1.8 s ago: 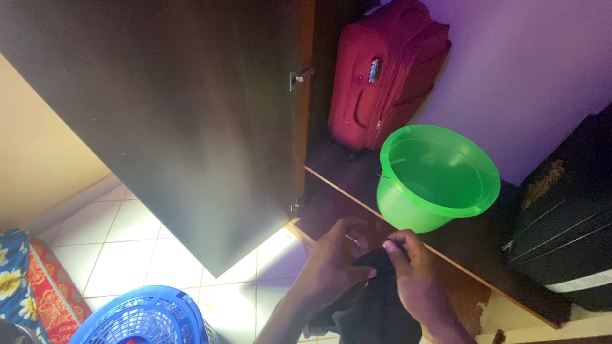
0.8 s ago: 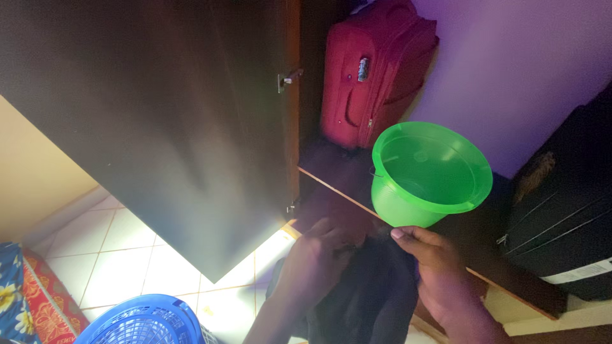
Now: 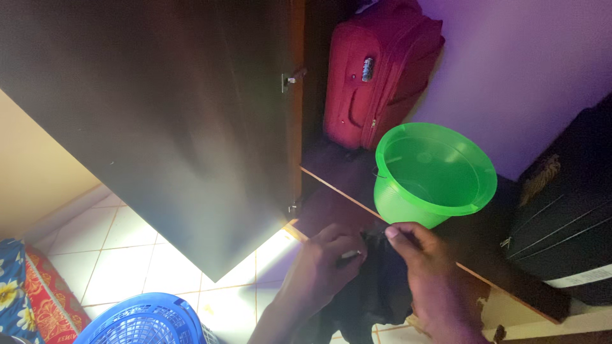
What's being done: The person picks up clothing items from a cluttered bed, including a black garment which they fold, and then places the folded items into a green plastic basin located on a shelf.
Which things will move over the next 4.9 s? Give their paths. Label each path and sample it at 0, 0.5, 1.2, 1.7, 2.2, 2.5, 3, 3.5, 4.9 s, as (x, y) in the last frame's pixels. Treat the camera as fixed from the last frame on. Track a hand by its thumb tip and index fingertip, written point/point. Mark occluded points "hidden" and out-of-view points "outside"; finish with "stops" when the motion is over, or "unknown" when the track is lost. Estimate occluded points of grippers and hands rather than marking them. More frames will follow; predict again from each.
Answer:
black garment: (371, 291) (363, 301) (368, 302) (367, 304) (372, 304) (374, 308) (374, 308) (363, 309) (352, 304)
left hand: (360, 262)/(360, 251) (353, 255)/(359, 246) (357, 257)/(357, 257) (363, 254)/(359, 248) (364, 261)/(362, 255) (370, 265)/(368, 258) (377, 265)/(369, 245) (365, 264)/(357, 256) (356, 249)/(359, 237)
right hand: (390, 231)/(384, 232) (374, 244)/(364, 248) (375, 245)/(370, 240) (373, 252)/(371, 242) (383, 246)/(378, 239) (380, 249)/(378, 242) (385, 257)/(387, 247) (377, 263)/(376, 254) (368, 268)/(378, 236)

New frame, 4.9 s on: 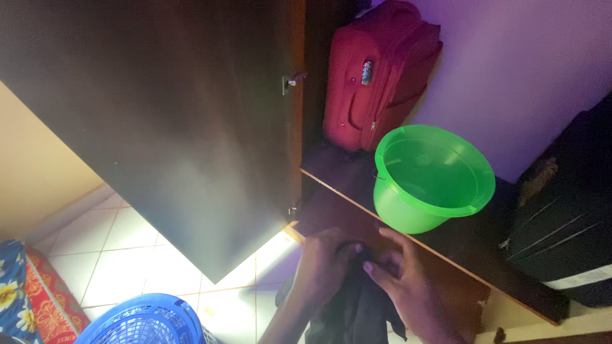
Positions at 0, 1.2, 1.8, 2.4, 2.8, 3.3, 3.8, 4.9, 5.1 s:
black garment: (354, 304) (362, 288) (366, 304) (364, 305) (369, 295) (368, 305) (374, 307) (372, 307) (378, 306)
left hand: (357, 249)/(360, 238) (341, 246)/(339, 232) (361, 259)/(366, 249) (360, 274)/(363, 256) (356, 264)/(354, 249) (368, 269)/(362, 257) (368, 270)/(358, 257) (373, 271)/(365, 261) (375, 275)/(372, 262)
right hand: (369, 269)/(379, 238) (397, 240)/(399, 240) (378, 255)/(374, 238) (385, 255)/(382, 234) (412, 250)/(400, 241) (389, 256)/(388, 244) (387, 261)/(387, 247) (384, 258)/(384, 257) (390, 262)/(386, 261)

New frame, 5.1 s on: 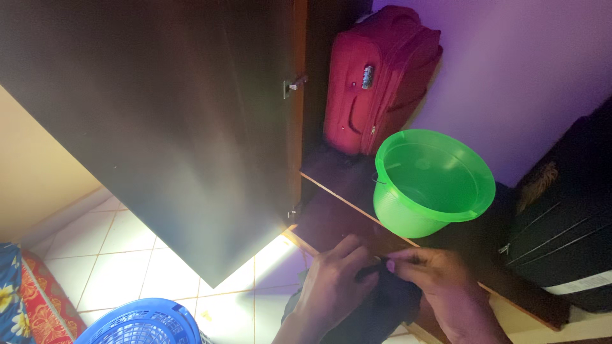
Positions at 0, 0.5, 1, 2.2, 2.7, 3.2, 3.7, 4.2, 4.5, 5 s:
black garment: (378, 308) (382, 305) (382, 313) (367, 307) (358, 306) (359, 309) (364, 288) (373, 313) (369, 313) (348, 288)
left hand: (375, 277)/(372, 263) (373, 277)/(370, 264) (377, 277)/(369, 271) (372, 278)/(372, 258) (361, 258)/(354, 249) (369, 261)/(371, 243) (347, 246)/(336, 237) (386, 285)/(392, 279) (375, 270)/(380, 265) (345, 229)/(347, 220)
right hand: (389, 263)/(385, 263) (399, 262)/(391, 261) (383, 267)/(383, 257) (387, 264)/(376, 266) (375, 279)/(371, 258) (374, 276)/(377, 273) (398, 248)/(399, 245) (390, 248)/(384, 259) (395, 258)/(389, 262) (384, 285)/(382, 282)

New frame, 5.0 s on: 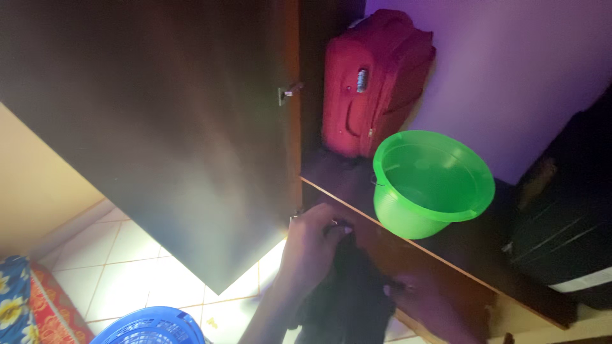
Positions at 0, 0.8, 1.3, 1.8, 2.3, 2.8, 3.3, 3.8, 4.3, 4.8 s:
black garment: (349, 291) (367, 297) (389, 314) (402, 311) (409, 305) (404, 316) (394, 330) (406, 326) (402, 324) (400, 328)
left hand: (343, 232)/(345, 223) (363, 269)/(365, 260) (381, 280)/(386, 272) (401, 260)/(400, 250) (403, 252)/(400, 248) (404, 263)/(401, 256) (400, 275)/(396, 271) (400, 275)/(395, 270) (396, 282)/(393, 267) (400, 286)/(394, 275)
right hand: (386, 288)/(385, 284) (414, 271)/(409, 270) (417, 275)/(407, 277) (415, 252)/(406, 256) (418, 246)/(408, 247) (416, 263)/(405, 256) (410, 275)/(407, 272) (422, 267)/(413, 263) (429, 305)/(417, 268) (414, 275)/(404, 272)

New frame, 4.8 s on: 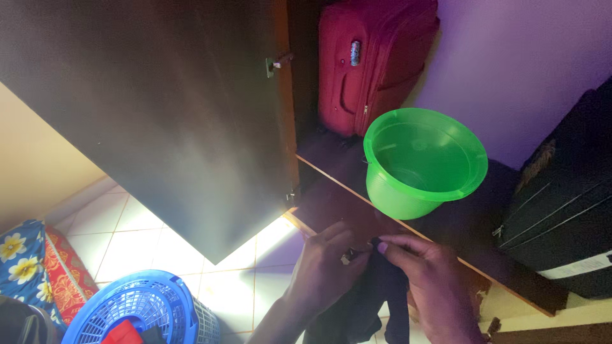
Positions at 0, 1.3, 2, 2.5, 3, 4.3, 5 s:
black garment: (363, 296) (360, 299) (366, 296) (364, 302) (358, 306) (357, 303) (354, 287)
left hand: (366, 257)/(362, 246) (364, 263)/(363, 252) (361, 257)/(355, 248) (370, 268)/(368, 254) (374, 269)/(373, 260) (364, 261)/(369, 253) (365, 257)/(348, 237)
right hand: (383, 248)/(376, 245) (387, 256)/(377, 258) (394, 254)/(384, 257) (388, 252)/(383, 258) (386, 270)/(381, 254) (383, 257)/(374, 252) (392, 242)/(384, 238)

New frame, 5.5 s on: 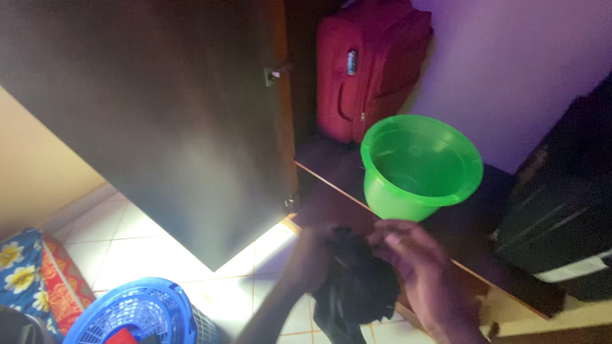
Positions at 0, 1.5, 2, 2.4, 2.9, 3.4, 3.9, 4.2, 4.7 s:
black garment: (352, 282) (342, 243) (353, 271) (345, 265) (339, 252) (331, 251) (345, 275) (355, 269) (361, 262)
left hand: (341, 241)/(358, 232) (332, 228)/(289, 215) (333, 233)/(334, 228) (317, 225)/(306, 225) (343, 253)/(330, 198) (301, 219)/(308, 226) (349, 245)/(340, 220) (331, 237)/(331, 229) (319, 237)/(323, 237)
right hand: (396, 244)/(384, 232) (368, 232)/(365, 224) (378, 232)/(375, 222) (426, 233)/(411, 211) (389, 215)/(374, 206) (381, 234)/(387, 207) (369, 205)/(362, 208) (367, 213)/(371, 219) (411, 215)/(404, 203)

